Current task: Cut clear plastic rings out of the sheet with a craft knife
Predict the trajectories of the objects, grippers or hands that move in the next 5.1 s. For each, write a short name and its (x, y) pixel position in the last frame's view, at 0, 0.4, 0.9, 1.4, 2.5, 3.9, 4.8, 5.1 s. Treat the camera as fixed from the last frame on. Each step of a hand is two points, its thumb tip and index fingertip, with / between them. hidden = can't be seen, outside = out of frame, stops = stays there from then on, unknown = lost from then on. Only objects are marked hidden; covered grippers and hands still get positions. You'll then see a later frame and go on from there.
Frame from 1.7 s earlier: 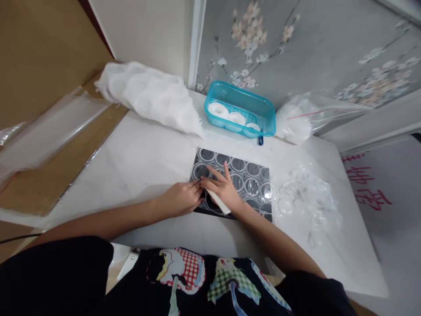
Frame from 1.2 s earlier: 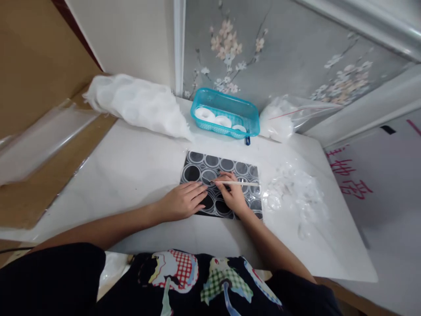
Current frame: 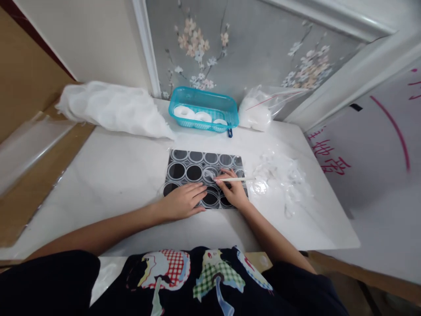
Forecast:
white craft knife: (234, 179) (230, 186) (262, 179) (290, 167) (265, 172) (231, 173) (275, 145) (240, 176)
clear plastic disc: (210, 175) (210, 175) (239, 164) hidden hidden hidden hidden hidden
left hand: (205, 209)/(206, 194) (207, 211)/(208, 192) (211, 208)/(209, 193) (209, 212)/(210, 199) (193, 187)/(194, 184) (195, 182)/(195, 184) (205, 204)/(209, 195) (221, 205)/(223, 192)
right hand: (217, 181)/(212, 181) (215, 183)/(209, 182) (247, 168)/(240, 168) (282, 163)/(279, 165) (252, 162)/(251, 160) (219, 178)/(215, 180) (246, 149)/(238, 147) (232, 178)/(229, 179)

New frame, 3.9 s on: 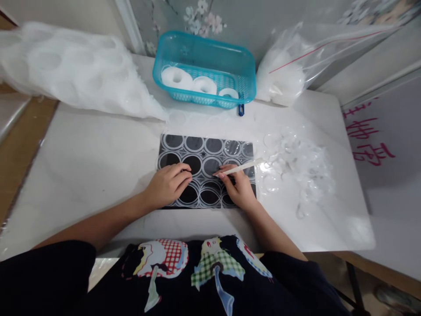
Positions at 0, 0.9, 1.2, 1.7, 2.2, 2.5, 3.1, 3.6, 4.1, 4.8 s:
white craft knife: (237, 169) (308, 137) (247, 171) (250, 173) (313, 158) (320, 172) (270, 180) (263, 179) (246, 190) (294, 188)
clear plastic disc: hidden (230, 171) (230, 171) (233, 173) (252, 166) (252, 166) (252, 166) (252, 166) (252, 166) (266, 172)
left hand: (191, 178)/(191, 179) (203, 202)/(208, 190) (222, 204)/(225, 188) (222, 206)/(226, 187) (221, 208)/(223, 189) (224, 203)/(222, 189) (230, 200)/(228, 187) (227, 200)/(228, 186) (225, 201)/(229, 185) (243, 155)/(240, 157)
right hand: (221, 174)/(216, 176) (261, 138)/(250, 134) (237, 173)/(233, 173) (239, 174)/(233, 173) (276, 154)/(264, 150) (295, 162)/(286, 163) (250, 170)/(244, 166) (239, 174)/(234, 175) (247, 171)/(239, 169) (272, 178)/(264, 175)

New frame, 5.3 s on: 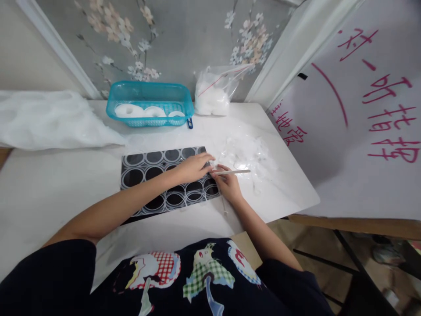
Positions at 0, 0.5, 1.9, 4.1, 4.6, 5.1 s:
white craft knife: (230, 172) (230, 174) (217, 182) (222, 203) (230, 212) (239, 193)
clear plastic sheet: (168, 178) (168, 178) (168, 178) (169, 189) (169, 190) (173, 193)
left hand: (214, 166)/(217, 160) (206, 193)/(208, 185) (204, 201)/(209, 188) (117, 221)/(120, 228) unknown
right hand: (212, 173)/(208, 174) (213, 174)/(208, 174) (220, 167)/(213, 167) (214, 218)/(214, 227) (217, 224)/(215, 232) (212, 199)/(209, 201)

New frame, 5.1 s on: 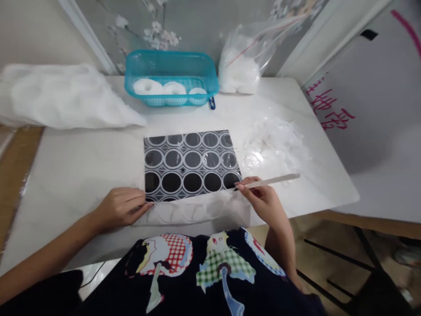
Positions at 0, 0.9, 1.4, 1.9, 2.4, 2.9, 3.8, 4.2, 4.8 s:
white craft knife: (268, 182) (170, 154) (169, 155) (170, 159) (193, 160) (189, 178) (212, 163) (245, 156) (235, 159)
clear plastic disc: hidden hidden hidden hidden hidden hidden (190, 162) (210, 155) hidden
left hand: (149, 200)/(140, 208) (150, 194)/(155, 177) (152, 191)/(155, 174) (151, 190)/(155, 175) (167, 200)/(171, 180) (174, 204)/(175, 180) (190, 202)/(193, 180) (191, 198)/(196, 180) (204, 201)/(210, 183)
right hand: (237, 186)/(232, 187) (147, 166)/(153, 168) (149, 166)/(151, 169) (165, 147)/(159, 148) (170, 169)/(172, 174) (175, 172)/(170, 173) (193, 170)/(190, 172) (223, 150)/(219, 153) (212, 163)/(209, 167)

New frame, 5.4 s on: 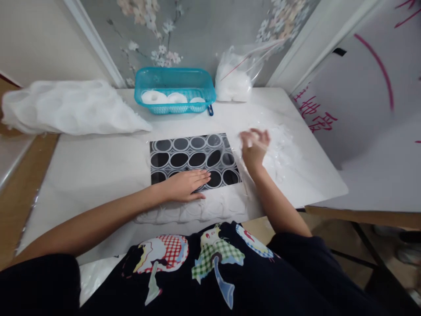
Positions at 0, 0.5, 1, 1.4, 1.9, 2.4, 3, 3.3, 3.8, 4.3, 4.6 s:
white craft knife: (255, 142) (253, 159) (245, 166) (284, 132) (242, 135) (245, 110) (178, 159) (177, 161) (211, 143) (202, 151) (194, 156)
clear plastic sheet: (191, 176) (191, 176) (191, 176) (191, 176) (193, 176) (192, 161) (192, 165) stops
left hand: (206, 198)/(211, 181) (225, 193)/(229, 177) (225, 196)/(227, 178) (218, 181)/(223, 167) (162, 142)/(161, 143) (152, 123)/(154, 123) (159, 210)/(162, 193) (165, 211)/(166, 190) (166, 217)/(168, 191) (166, 183)/(166, 171) (171, 164)/(174, 162)
right hand: (242, 144)/(234, 144) (232, 161)/(229, 163) (230, 166)/(224, 169) (270, 132)/(265, 133) (227, 145)/(231, 152) (234, 121)/(231, 122) (162, 175)/(163, 175) (161, 176)/(162, 178) (182, 145)/(177, 148) (178, 158)/(177, 162) (171, 162)/(170, 166)

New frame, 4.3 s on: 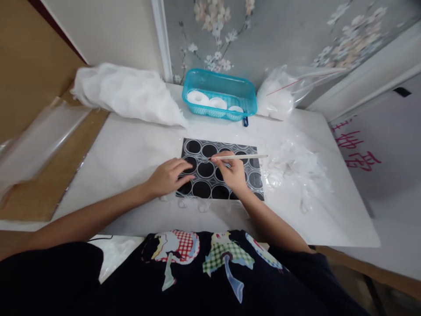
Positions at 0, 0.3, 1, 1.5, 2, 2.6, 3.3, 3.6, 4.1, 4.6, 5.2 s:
white craft knife: (238, 157) (230, 160) (224, 161) (242, 152) (254, 166) (264, 167) (246, 162) (259, 157) (227, 167) (226, 174) (255, 170)
thin clear plastic ring: hidden (193, 161) (184, 151) (190, 152) (203, 176) (214, 199) (212, 187) hidden hidden hidden hidden
left hand: (194, 178)/(195, 166) (202, 161)/(204, 160) (186, 136)/(189, 145) (187, 140)/(203, 143) (178, 135)/(233, 171) (185, 146)/(243, 201) (196, 149)/(230, 192) (203, 171)/(206, 172) (200, 195)/(202, 184) (201, 197)/(203, 185) (207, 200)/(209, 185)
right hand: (213, 157)/(210, 161) (206, 160)/(203, 163) (202, 165)/(200, 169) (216, 158)/(215, 161) (244, 175)/(240, 178) (252, 194)/(245, 192) (233, 180)/(228, 184) (243, 158)/(240, 159) (206, 174)/(204, 176) (205, 177)/(203, 178) (235, 165)/(231, 168)

